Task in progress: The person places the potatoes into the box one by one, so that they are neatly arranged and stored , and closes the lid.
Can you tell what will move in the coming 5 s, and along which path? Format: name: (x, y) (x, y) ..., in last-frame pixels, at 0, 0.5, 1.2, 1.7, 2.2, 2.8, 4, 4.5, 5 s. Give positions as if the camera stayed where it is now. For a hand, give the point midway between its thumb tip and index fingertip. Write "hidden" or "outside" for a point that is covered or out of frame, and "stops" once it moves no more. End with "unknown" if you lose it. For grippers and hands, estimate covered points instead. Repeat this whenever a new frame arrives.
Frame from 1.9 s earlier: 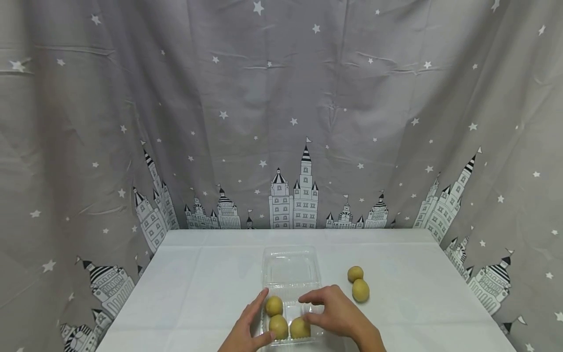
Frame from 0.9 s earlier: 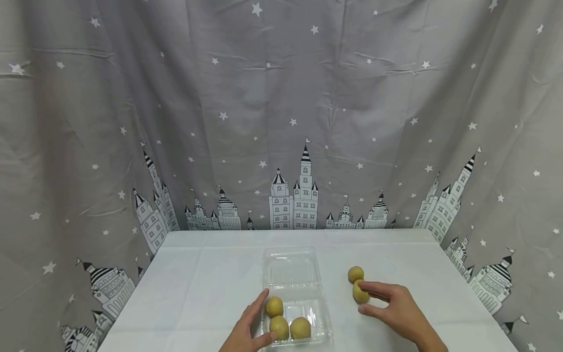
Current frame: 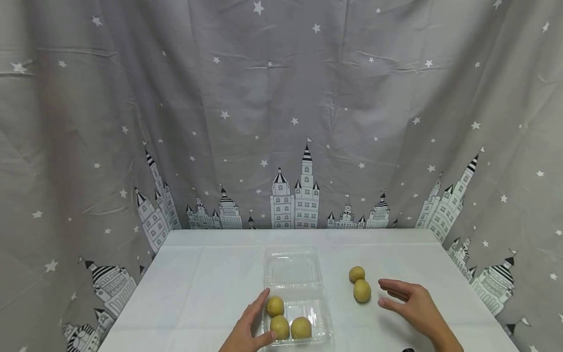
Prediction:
small yellow potato: (362, 291) (362, 291) (361, 290) (362, 291) (370, 292) (364, 286) (305, 295) (296, 302) (293, 308)
right hand: (367, 290) (359, 286) (352, 288) (352, 287) (360, 288) (356, 281) (294, 292) (284, 298) (281, 305)

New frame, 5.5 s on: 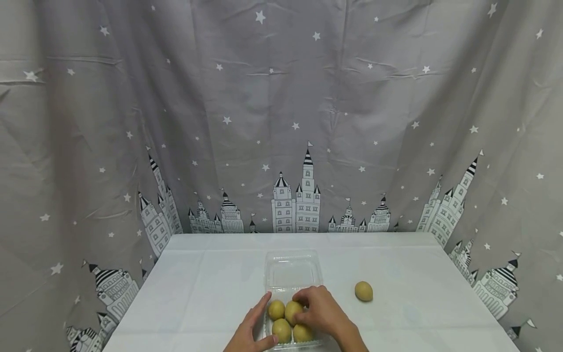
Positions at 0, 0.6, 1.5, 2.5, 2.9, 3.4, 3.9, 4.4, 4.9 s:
small yellow potato: (363, 291) (363, 291) (363, 291) (363, 291) (363, 291) (363, 291) (364, 290) (359, 289) (339, 289)
right hand: (281, 311) (291, 298) (344, 283) (379, 291) (370, 291) (359, 288) (353, 286) (349, 285) (327, 285)

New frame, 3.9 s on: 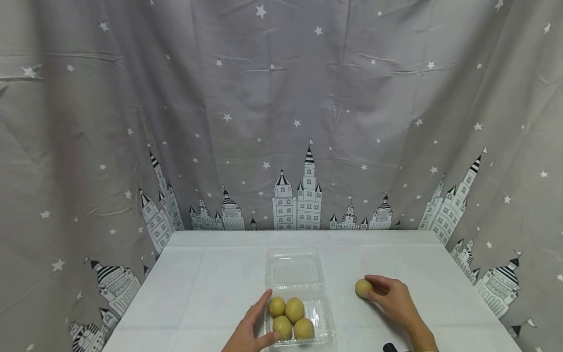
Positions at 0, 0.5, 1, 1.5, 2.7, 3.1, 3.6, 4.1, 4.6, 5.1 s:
small yellow potato: (363, 288) (359, 288) (339, 288) (322, 296) (312, 309) stops
right hand: (354, 284) (349, 283) (327, 283) (310, 292) (297, 310) (297, 313) (300, 300) (328, 277) (330, 266) (319, 260)

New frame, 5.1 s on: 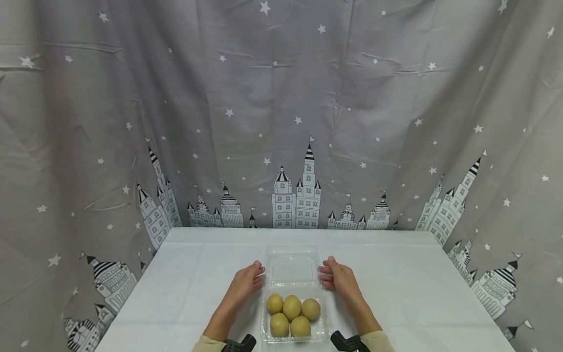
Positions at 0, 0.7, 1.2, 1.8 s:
clear plastic box with hinged lid: (294, 289) (295, 291) (296, 310) (296, 313)
left hand: (249, 262) (248, 259) (256, 295) (250, 316)
right hand: (317, 259) (322, 261) (318, 298) (320, 311)

